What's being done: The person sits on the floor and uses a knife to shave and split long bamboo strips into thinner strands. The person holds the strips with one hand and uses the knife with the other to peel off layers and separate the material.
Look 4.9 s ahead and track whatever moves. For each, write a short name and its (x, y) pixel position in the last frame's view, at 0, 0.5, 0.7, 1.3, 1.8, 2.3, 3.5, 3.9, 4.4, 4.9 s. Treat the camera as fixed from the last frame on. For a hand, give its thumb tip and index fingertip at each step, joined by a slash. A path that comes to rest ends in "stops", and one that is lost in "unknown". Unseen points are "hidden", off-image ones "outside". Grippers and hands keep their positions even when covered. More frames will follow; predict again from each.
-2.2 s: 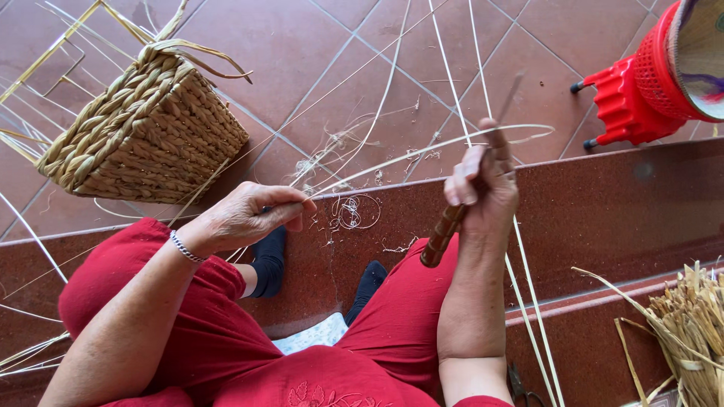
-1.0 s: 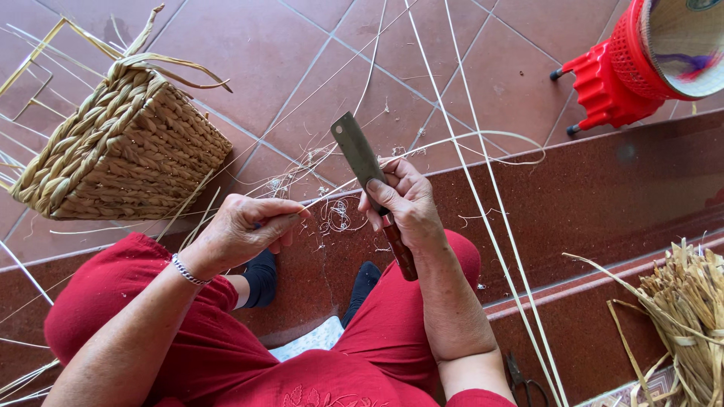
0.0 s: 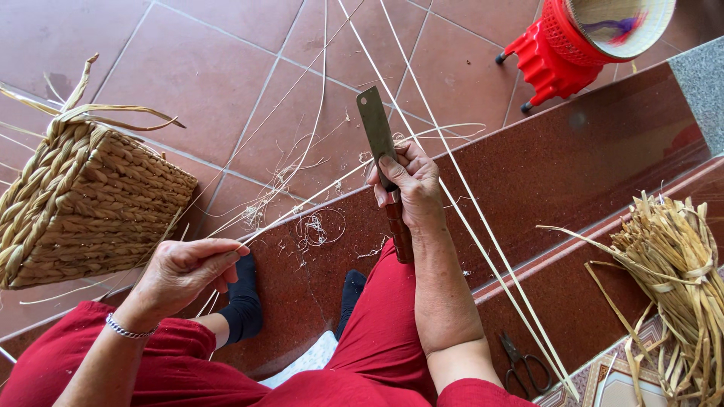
wooden-handled knife: (388, 175) (424, 163) (384, 186) (314, 229) (353, 200) (368, 185) (341, 197) (364, 183) (382, 173) (388, 164)
long thin bamboo strip: (311, 199) (318, 182) (302, 174) (286, 218) (297, 210) (297, 206) (289, 206) (297, 201) (298, 202) (297, 189)
left hand: (232, 259)/(244, 251) (218, 257)/(230, 250) (227, 243)/(238, 234) (271, 243)/(277, 229) (250, 251)/(259, 246) (233, 258)/(244, 245) (244, 248)/(251, 244) (238, 250)/(242, 248) (224, 255)/(231, 255) (218, 246)/(230, 232)
right hand: (384, 156)/(386, 155) (427, 139)/(421, 134) (384, 166)/(365, 146) (305, 215)/(302, 204) (346, 181)/(347, 171) (364, 165)/(367, 155) (335, 180)/(335, 172) (358, 164)/(358, 156) (378, 154)/(380, 150) (389, 144)/(388, 139)

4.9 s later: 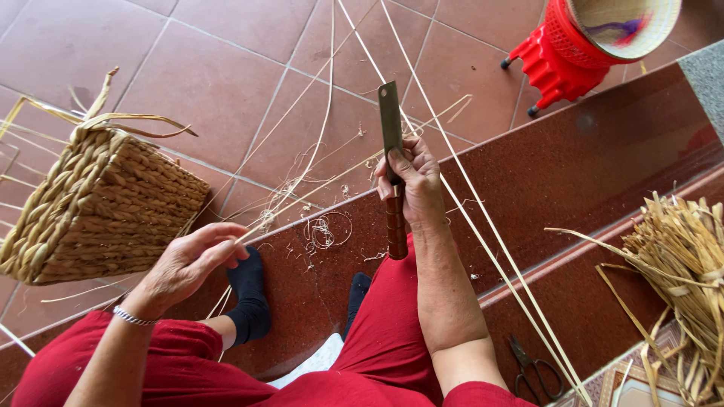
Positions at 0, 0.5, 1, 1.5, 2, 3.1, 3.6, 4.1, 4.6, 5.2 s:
wooden-handled knife: (394, 171) (363, 194) (343, 210) (373, 195) (347, 208) (318, 230) (324, 226) (363, 214) (364, 195) (373, 237)
long thin bamboo strip: (308, 193) (300, 179) (301, 189) (288, 189) (304, 202) (289, 206) (293, 209) (294, 195) (302, 178) (275, 132)
left hand: (231, 246)/(242, 234) (253, 222)/(256, 217) (266, 230)/(263, 224) (257, 225)/(255, 223) (273, 240)/(273, 229) (284, 230)/(287, 209) (283, 226)/(287, 212) (284, 220)/(289, 209) (313, 256)/(305, 228) (227, 113)/(249, 110)
right hand: (394, 151)/(394, 147) (359, 169)/(349, 156) (335, 180)/(336, 158) (366, 169)/(360, 151) (338, 179)/(331, 157) (307, 216)/(302, 173) (316, 209)/(299, 182) (356, 179)/(333, 157) (367, 163)/(351, 139) (377, 222)/(344, 201)

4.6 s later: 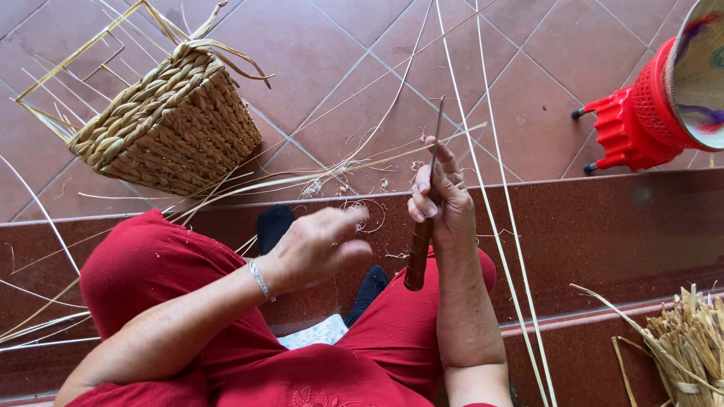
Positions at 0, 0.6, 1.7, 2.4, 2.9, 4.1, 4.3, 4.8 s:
wooden-handled knife: (428, 198) (432, 242) (379, 230) (360, 223) (371, 214) (369, 212) (378, 206) (376, 206)
long thin bamboo strip: (373, 163) (382, 111) (346, 192) (345, 203) (349, 206) (350, 206) (353, 201) (356, 199)
left hand: (362, 240)/(363, 211) (346, 78)/(367, 82) (333, 205)/(341, 202) (334, 212)/(345, 212) (327, 217)/(334, 225) (332, 210)/(337, 217) (328, 211)/(334, 220) (341, 214)/(340, 208)
right hand: (442, 169)/(434, 140) (442, 228)/(416, 197) (374, 203)/(367, 190) (357, 209)/(354, 198) (371, 201)/(369, 192) (369, 199)/(368, 193) (379, 192)/(378, 186) (375, 190)/(376, 182)

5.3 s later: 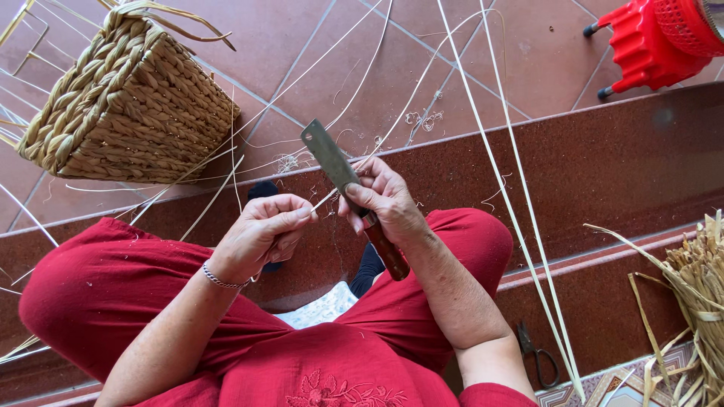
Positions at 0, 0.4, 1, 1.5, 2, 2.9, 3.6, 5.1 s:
wooden-handled knife: (356, 200) (381, 185) (404, 170) (405, 165) (360, 193) (361, 189) (469, 57) (345, 188)
long thin bamboo strip: (328, 198) (332, 195) (336, 185) (345, 172) (336, 183) (333, 190) (381, 197) (312, 187)
left hand: (304, 211)/(311, 219) (291, 222)/(299, 229) (269, 221)/(276, 226) (296, 211)/(297, 193) (326, 202)/(324, 188) (308, 205)/(316, 212) (316, 241)/(319, 234) (287, 202)/(298, 208)
right hand: (353, 184)/(352, 175) (379, 168)/(379, 161) (405, 152)/(407, 146) (410, 149)/(408, 133) (357, 178)/(356, 167) (358, 174)/(358, 162) (471, 44)/outside (339, 173)/(337, 161)

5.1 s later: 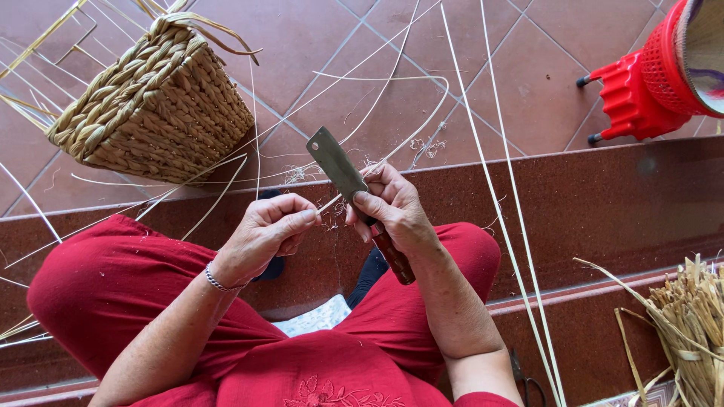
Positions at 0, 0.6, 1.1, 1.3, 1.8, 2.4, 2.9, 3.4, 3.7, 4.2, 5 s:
wooden-handled knife: (362, 206) (382, 195) (401, 183) (407, 180) (429, 169) (390, 198) (352, 208) (412, 181) (391, 178) (393, 175) (392, 184)
long thin bamboo strip: (331, 202) (335, 197) (340, 189) (341, 189) (338, 177) (319, 161) (308, 185) (335, 156) (332, 167) (339, 158) (360, 165)
left hand: (307, 213)/(315, 221) (296, 217)/(303, 224) (281, 215)/(287, 224) (275, 216)/(281, 224) (249, 208)/(255, 216) (278, 191)/(281, 184) (291, 201)/(291, 193) (280, 195)/(288, 193) (273, 196)/(282, 205) (271, 178)/(274, 163) (334, 176)/(340, 175)
right hand: (359, 192)/(358, 182) (382, 180)/(382, 172) (403, 165)/(406, 159) (410, 162)/(411, 156) (436, 148)/(435, 145) (385, 180)/(380, 151) (343, 198)/(336, 154) (418, 151)/(417, 116) (391, 158)/(384, 135) (394, 154)/(393, 149) (391, 163)/(387, 151)

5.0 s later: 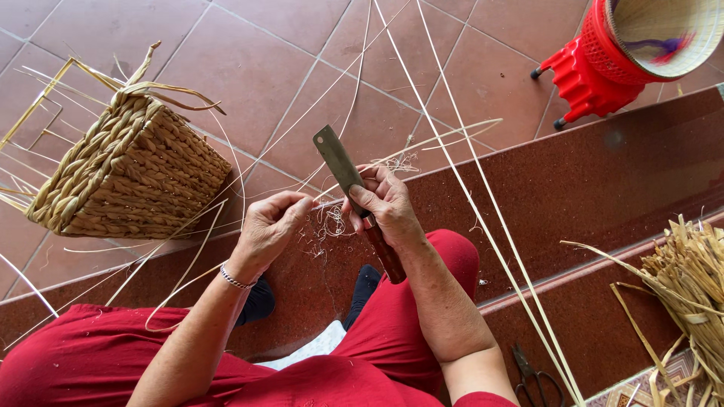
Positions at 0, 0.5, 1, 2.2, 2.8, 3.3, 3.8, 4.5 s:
wooden-handled knife: (361, 205) (376, 200) (390, 189) (417, 175) (400, 187) (353, 217) (364, 211) (393, 187)
long thin bamboo strip: (328, 192) (335, 193) (333, 188) (308, 188) (321, 197) (336, 207) (333, 212) (331, 205)
left hand: (306, 206)/(313, 204) (304, 216)/(308, 210) (287, 210)/(291, 207) (193, 229)/(199, 228) (198, 240)/(192, 211) (327, 217)/(326, 213) (315, 233)/(312, 229) (275, 249)/(275, 246)
right hand: (355, 185)/(351, 174) (372, 179)/(371, 172) (389, 169)/(386, 167) (421, 153)/(423, 150) (399, 163)/(402, 163) (348, 201)/(348, 196) (360, 193)/(360, 189) (390, 168)/(391, 167)

